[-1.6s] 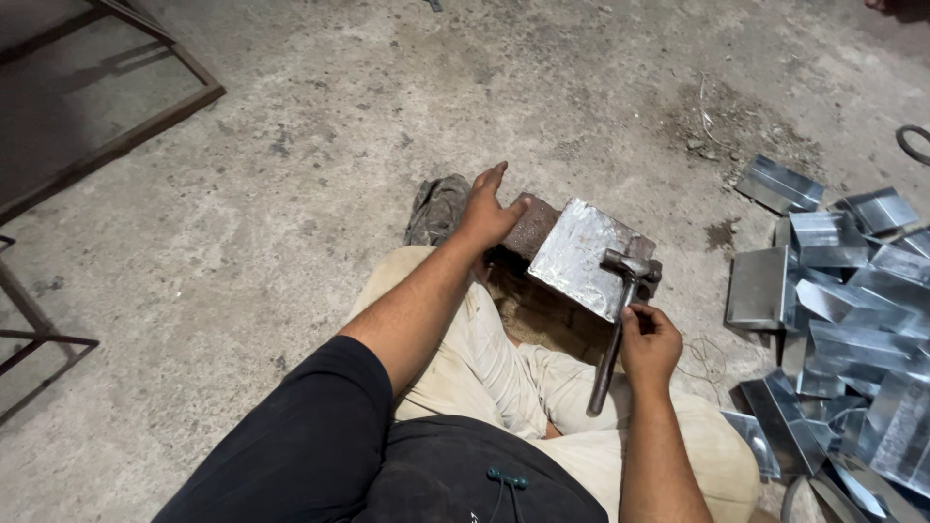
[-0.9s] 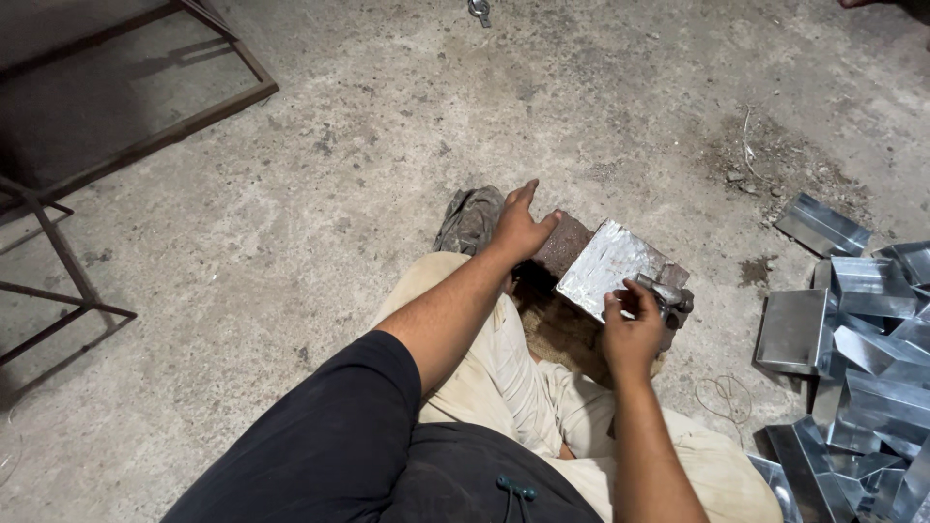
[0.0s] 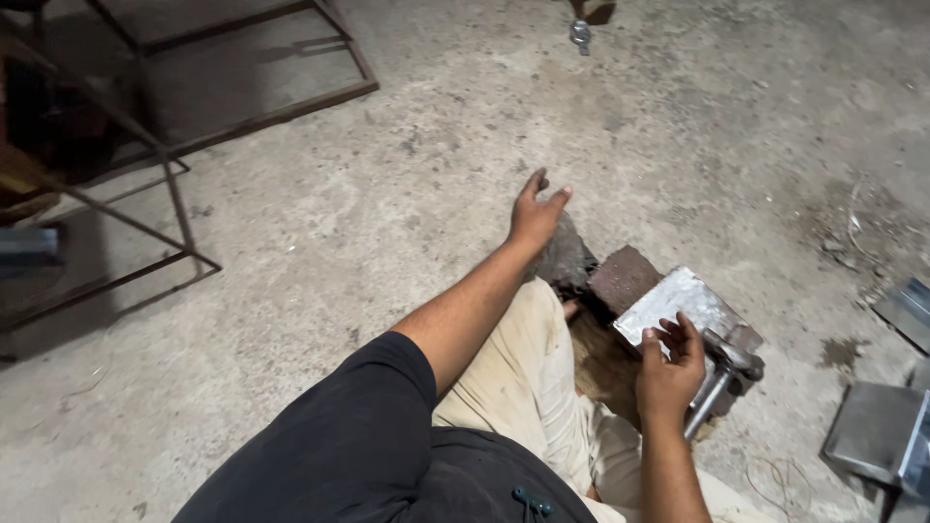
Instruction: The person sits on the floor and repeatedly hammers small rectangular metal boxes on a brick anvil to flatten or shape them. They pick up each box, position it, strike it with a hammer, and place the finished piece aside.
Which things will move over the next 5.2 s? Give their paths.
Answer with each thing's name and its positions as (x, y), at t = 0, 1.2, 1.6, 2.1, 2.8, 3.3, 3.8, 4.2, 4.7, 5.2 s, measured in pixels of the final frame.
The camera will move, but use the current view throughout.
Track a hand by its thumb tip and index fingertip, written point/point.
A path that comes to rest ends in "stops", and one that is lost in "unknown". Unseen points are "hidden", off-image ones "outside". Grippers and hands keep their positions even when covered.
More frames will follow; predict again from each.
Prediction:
ball-peen hammer: (719, 381) (719, 381) (719, 381) (719, 381) (695, 382) (784, 373) (774, 224) (866, 220) (741, 238) (725, 253)
rectangular sheet-metal box: hidden (486, 191) (487, 201) (466, 231) (641, 233) (685, 290) (697, 299) (698, 299) (685, 298) (682, 300)
left hand: (566, 189)/(544, 169) (485, 236)/(466, 182) (474, 237)/(469, 183) (451, 227)/(461, 221) (615, 206)/(637, 193) (655, 272)/(664, 254) (668, 277)/(675, 256) (666, 282)/(677, 257) (666, 279)/(675, 260) (665, 283)/(670, 263)
right hand: (649, 333)/(676, 315) (500, 283)/(508, 254) (501, 283)/(509, 258) (527, 288)/(535, 265) (680, 385)/(703, 391) (757, 407)/(802, 393) (760, 289)/(783, 228) (808, 258)/(850, 233) (731, 283)/(756, 250) (720, 303)/(742, 272)

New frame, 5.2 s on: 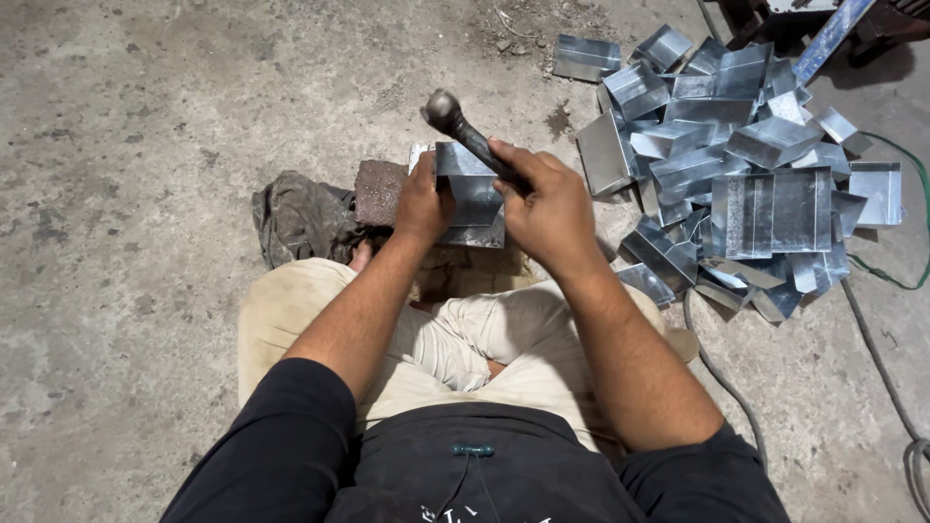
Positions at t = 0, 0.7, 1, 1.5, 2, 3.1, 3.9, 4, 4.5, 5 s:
ball-peen hammer: (471, 139) (560, 169) (518, 185) (513, 195) (514, 209) (494, 209) (530, 217) (565, 193) (496, 190) (507, 195)
rectangular sheet-metal box: (469, 183) (398, 187) (402, 190) (397, 200) (403, 199) (409, 185) (419, 210) (400, 223) (389, 220) (392, 220)
left hand: (446, 178)/(437, 157) (419, 184)/(430, 176) (419, 185)/(430, 177) (422, 183)/(429, 173) (430, 189)/(396, 155) (435, 185)/(410, 151) (429, 236)/(398, 150) (414, 219)/(371, 162) (406, 200)/(369, 185) (404, 207)/(366, 175)
right hand: (499, 183)/(495, 143) (547, 201)/(567, 176) (514, 205)/(526, 184) (510, 220)/(521, 194) (510, 233)/(518, 201) (497, 230)/(502, 209) (527, 240)/(533, 214) (556, 215)/(567, 194) (498, 219)/(504, 192) (507, 220)/(514, 197)

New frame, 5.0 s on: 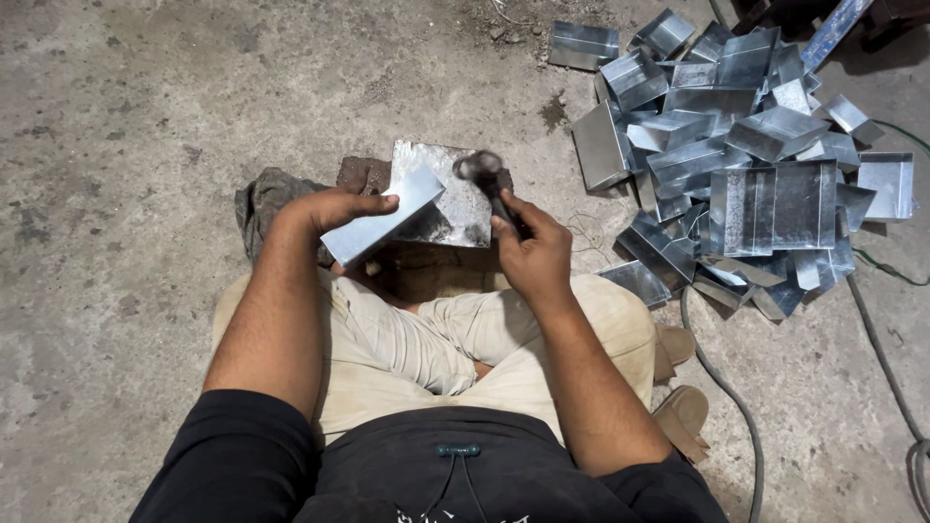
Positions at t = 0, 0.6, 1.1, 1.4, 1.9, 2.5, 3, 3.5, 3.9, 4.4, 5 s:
ball-peen hammer: (493, 193) (508, 216) (507, 213) (517, 207) (545, 194) (442, 130) (457, 134) (596, 117) (516, 148) (503, 207) (531, 170)
rectangular sheet-metal box: (384, 216) (400, 189) (396, 189) (397, 195) (439, 179) (453, 179) (448, 177) (394, 176) (392, 180) (392, 188) (398, 181)
left hand: (395, 203)/(358, 170) (414, 231)/(388, 144) (428, 204)/(398, 148) (367, 197)/(345, 124) (410, 180)/(388, 139) (430, 185)/(422, 157) (417, 176)/(417, 146) (405, 168)/(416, 161) (405, 168)/(417, 160) (409, 181)/(397, 148) (417, 184)/(389, 144)
right hand: (496, 218)/(503, 194) (508, 236)/(516, 217) (506, 237)/(514, 217) (514, 231)/(524, 211) (533, 222)/(556, 188) (459, 159)/(453, 124) (464, 165)/(467, 128) (571, 159)/(582, 155) (506, 178)/(516, 155) (503, 226)/(509, 198) (521, 207)/(537, 206)

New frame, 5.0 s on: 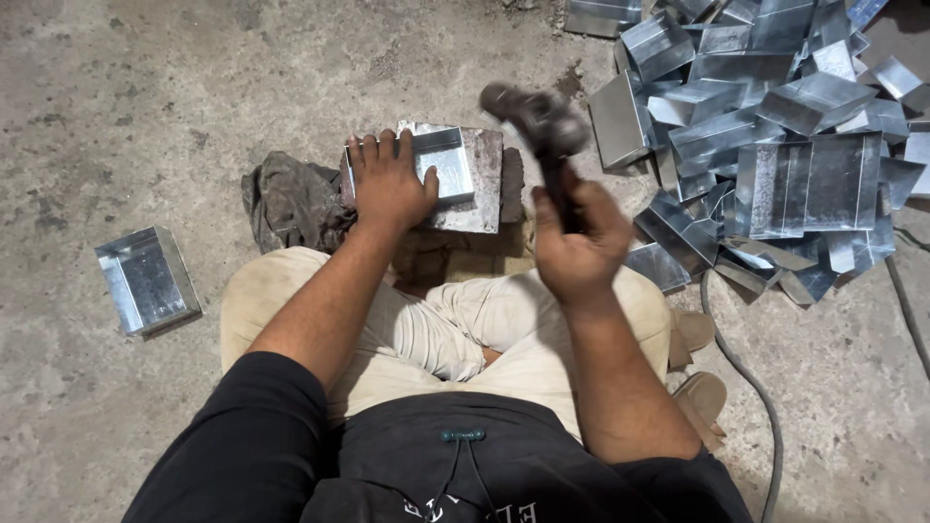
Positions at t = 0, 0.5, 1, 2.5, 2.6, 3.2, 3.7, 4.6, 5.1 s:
ball-peen hammer: (549, 157) (513, 175) (525, 202) (515, 196) (516, 193) (519, 195) (517, 195) (490, 207) (493, 199)
rectangular sheet-metal box: (411, 169) (409, 168) (424, 181) (415, 168) (417, 166) (426, 184) (401, 195) (400, 181) (401, 186)
left hand: (430, 171)/(401, 130) (427, 172)/(401, 130) (420, 228)/(408, 141) (419, 216)/(398, 130) (423, 214)/(398, 130) (404, 206)/(427, 153) (401, 174)/(413, 154) (432, 170)/(405, 135) (419, 237)/(410, 147)
right hand: (539, 195)/(555, 194) (515, 205)/(525, 184) (529, 229)/(534, 203) (516, 219)/(526, 191) (516, 219)/(526, 190) (518, 221)/(526, 194) (517, 220)/(525, 192) (492, 227)/(493, 196) (497, 212)/(504, 192)

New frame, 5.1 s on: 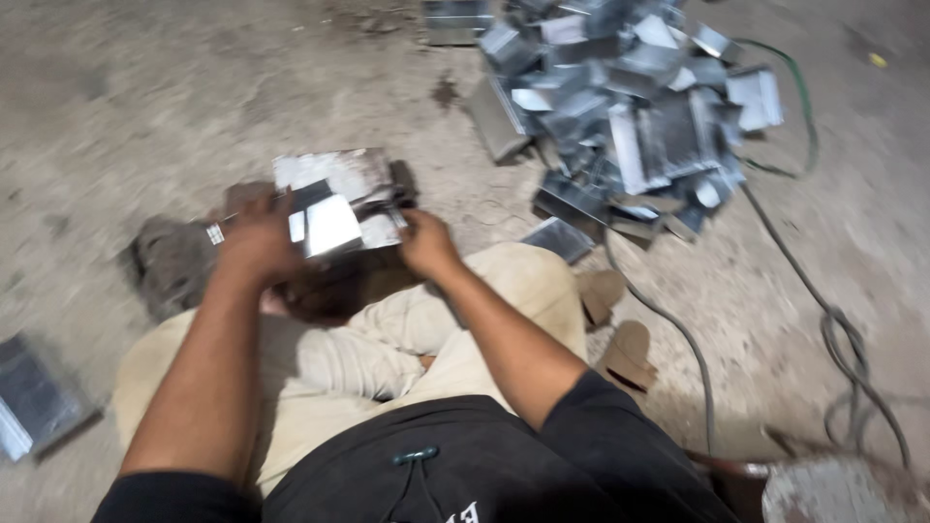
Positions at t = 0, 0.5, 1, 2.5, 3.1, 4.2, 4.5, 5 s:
ball-peen hammer: (395, 215) (388, 231) (392, 226) (392, 226) (432, 241) (405, 162) (387, 207) (405, 212)
rectangular sheet-metal box: (298, 225) (289, 245) (438, 183) hidden (619, 15) stops
rectangular sheet-metal box: (35, 395) (35, 395) (35, 395) (87, 404) (302, 182) (309, 196) (308, 192) (325, 210)
left hand: (324, 273)/(290, 186) (298, 266)/(304, 209) (289, 205)/(284, 165) (133, 395)/(125, 396) (256, 231)/(266, 218) (318, 238)/(281, 150) (318, 240)/(281, 153) (304, 196)/(281, 178)
right hand: (399, 227)/(400, 207) (383, 246)/(385, 179) (506, 204)/(481, 170) (367, 251)/(362, 222) (420, 244)/(422, 216) (419, 217)/(416, 174) (403, 239)/(393, 199) (417, 248)/(412, 204)

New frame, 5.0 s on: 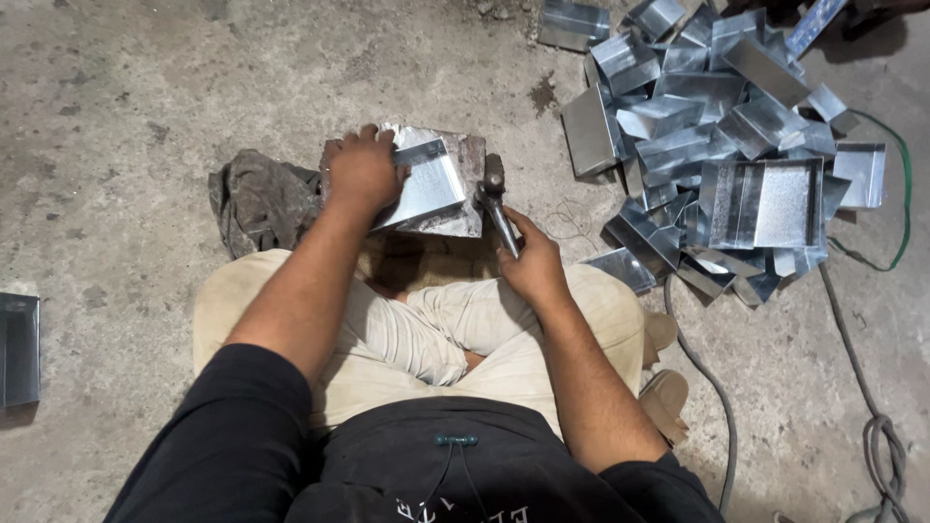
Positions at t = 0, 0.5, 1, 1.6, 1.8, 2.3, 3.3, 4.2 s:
ball-peen hammer: (497, 211) (577, 146) (447, 107) (452, 94) (448, 68) (483, 16) (512, 219) (492, 217)
rectangular sheet-metal box: (408, 185) (439, 153) (451, 158) (446, 155) (440, 139) (435, 146) (424, 189) (427, 183)
left hand: (404, 170)/(387, 146) (413, 167)/(396, 119) (427, 168)/(419, 133) (422, 165)/(405, 121) (420, 158)/(394, 117) (418, 158)/(404, 118) (376, 156)/(384, 146) (407, 162)/(381, 127)
right hand: (501, 250)/(508, 206) (576, 207)/(602, 160) (486, 167)/(475, 118) (488, 162)/(484, 107) (474, 152)/(477, 92) (487, 132)/(524, 59) (501, 240)/(514, 217) (487, 247)/(502, 222)

